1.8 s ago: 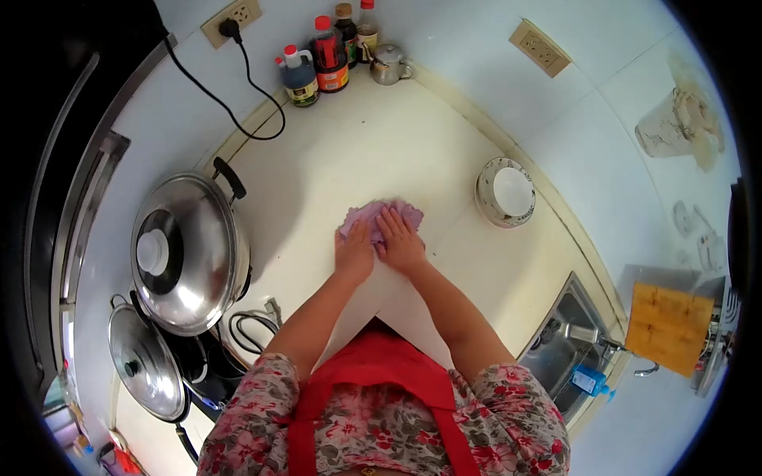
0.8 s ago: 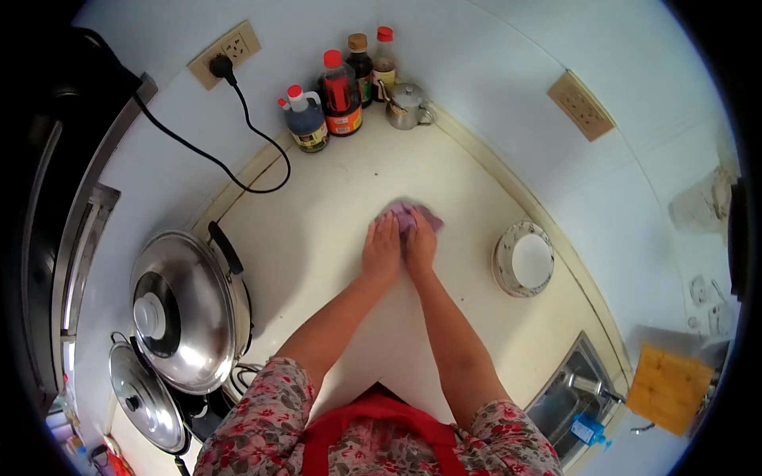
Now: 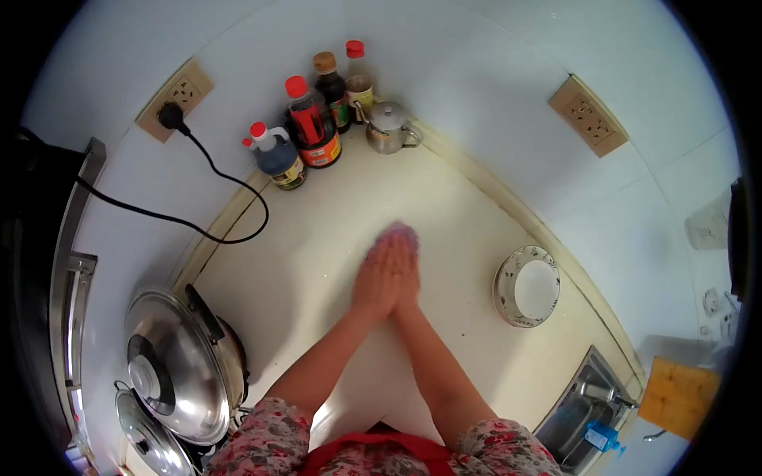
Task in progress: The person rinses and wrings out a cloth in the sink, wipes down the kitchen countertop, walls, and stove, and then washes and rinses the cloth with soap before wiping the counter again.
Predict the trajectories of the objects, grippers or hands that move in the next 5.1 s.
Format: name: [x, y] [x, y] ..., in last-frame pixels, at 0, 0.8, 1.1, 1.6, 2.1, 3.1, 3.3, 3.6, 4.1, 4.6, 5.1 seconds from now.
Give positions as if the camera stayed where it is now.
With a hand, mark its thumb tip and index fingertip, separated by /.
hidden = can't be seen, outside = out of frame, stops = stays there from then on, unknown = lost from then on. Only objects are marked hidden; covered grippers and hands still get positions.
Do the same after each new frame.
purple cloth: [399, 239] [367, 190] [375, 200] [355, 137] [315, 198] [465, 349] [495, 383] [480, 379] [462, 306] [438, 399] [558, 385]
left hand: [398, 271]/[390, 245] [364, 218]/[347, 198] [370, 221]/[354, 198] [352, 234]/[343, 207] [323, 215]/[311, 195] [465, 386]/[471, 359] [439, 393]/[444, 370] [398, 394]/[397, 374] [427, 354]/[428, 334] [436, 387]/[440, 372] [493, 413]/[502, 401]
right hand: [377, 268]/[387, 242] [352, 211]/[347, 188] [363, 211]/[366, 193] [352, 149]/[348, 134] [305, 215]/[303, 193] [459, 355]/[468, 338] [487, 385]/[492, 371] [487, 382]/[488, 369] [454, 308]/[468, 285] [417, 420]/[420, 398] [549, 395]/[563, 382]

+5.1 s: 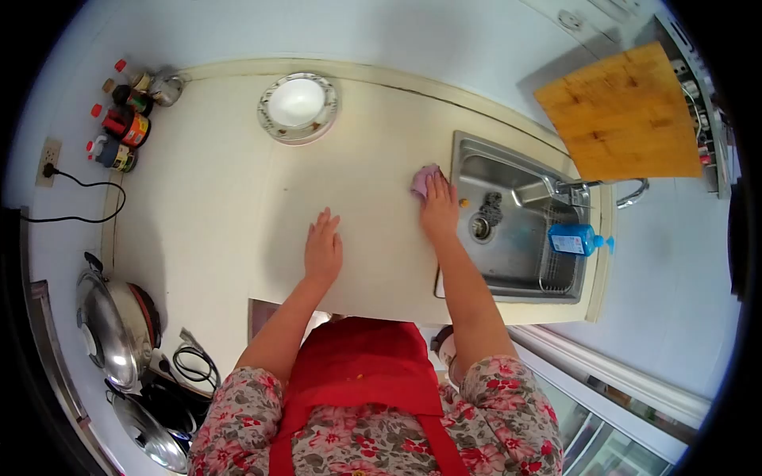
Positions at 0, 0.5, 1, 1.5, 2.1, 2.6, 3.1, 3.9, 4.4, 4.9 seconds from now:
purple cloth: [426, 183] [477, 188] [379, 154] [434, 163] [443, 245] [527, 229] [564, 221] [582, 237] [572, 233] [598, 232]
blue soap pump bottle: [574, 240] [574, 240] [574, 240] [574, 240] [574, 240] [574, 240] [574, 240] [569, 238] [607, 231] [605, 216]
left hand: [335, 236]/[336, 219] [421, 213]/[419, 195] [369, 190]/[368, 174] [380, 190]/[384, 177] [425, 216]/[433, 210] [521, 230]/[515, 223] [569, 207]/[566, 209] [587, 225]/[585, 225] [578, 210]/[575, 214] [604, 214]/[603, 217]
right hand: [425, 199]/[430, 177] [483, 201]/[482, 186] [365, 173]/[362, 148] [429, 181]/[433, 157] [445, 249]/[441, 248] [541, 231]/[535, 223] [578, 217]/[576, 214] [586, 238]/[590, 235] [640, 225]/[636, 228] [633, 218]/[631, 219]

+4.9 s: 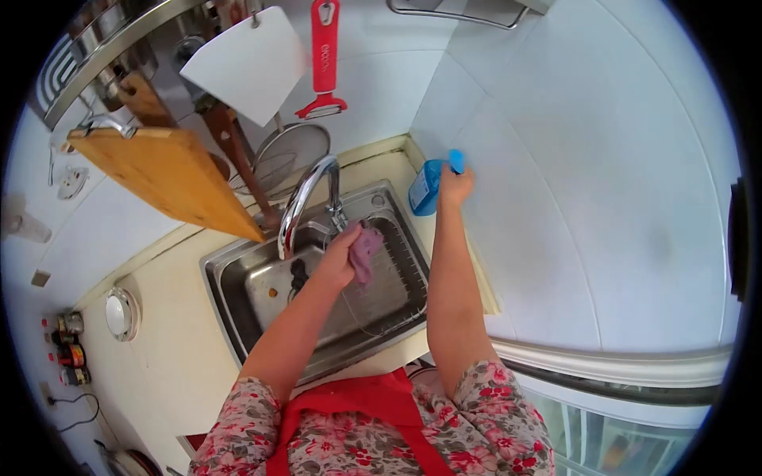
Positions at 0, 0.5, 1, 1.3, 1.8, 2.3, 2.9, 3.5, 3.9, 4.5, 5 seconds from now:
purple cloth: [364, 251] [444, 189] [438, 201] [327, 251] [306, 282] [285, 263] [284, 297] [285, 287] [287, 287] [289, 288] [287, 300]
blue soap pump bottle: [429, 187] [434, 171] [434, 175] [434, 185] stops
left hand: [355, 225]/[364, 225] [436, 176]/[446, 174] [429, 191]/[441, 189] [333, 256]/[348, 249] [282, 275]/[297, 264] [290, 266]/[293, 263] [278, 283]/[288, 280] [277, 293]/[289, 292] [266, 289]/[278, 286] [283, 286]/[294, 280] [288, 293]/[300, 290]
right hand: [451, 166]/[451, 168] [461, 155]/[456, 159] [457, 174]/[467, 168] [323, 273]/[332, 244] [314, 248]/[322, 226] [285, 271]/[284, 249] [272, 295]/[276, 282] [267, 312]/[272, 308] [280, 295]/[280, 291] [286, 288]/[284, 270] [283, 303]/[283, 298]

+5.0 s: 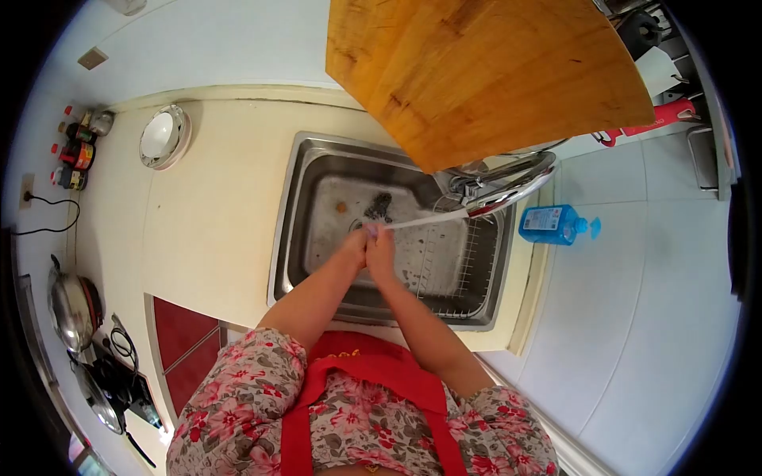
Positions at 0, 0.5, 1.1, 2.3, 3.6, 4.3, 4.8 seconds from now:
purple cloth: [370, 231] [374, 223] [373, 225] [375, 226] [388, 223] [377, 234] [362, 236]
left hand: [372, 224]/[384, 228] [350, 216]/[351, 221] [374, 216]/[389, 213] [376, 223]/[379, 220] [388, 218]/[390, 217] [369, 227]/[384, 238] [365, 239]/[351, 226]
right hand: [370, 233]/[372, 228] [397, 206]/[395, 217] [374, 216]/[373, 206] [373, 230]/[377, 215] [443, 208]/[439, 202] [379, 226]/[379, 231] [366, 246]/[363, 234]

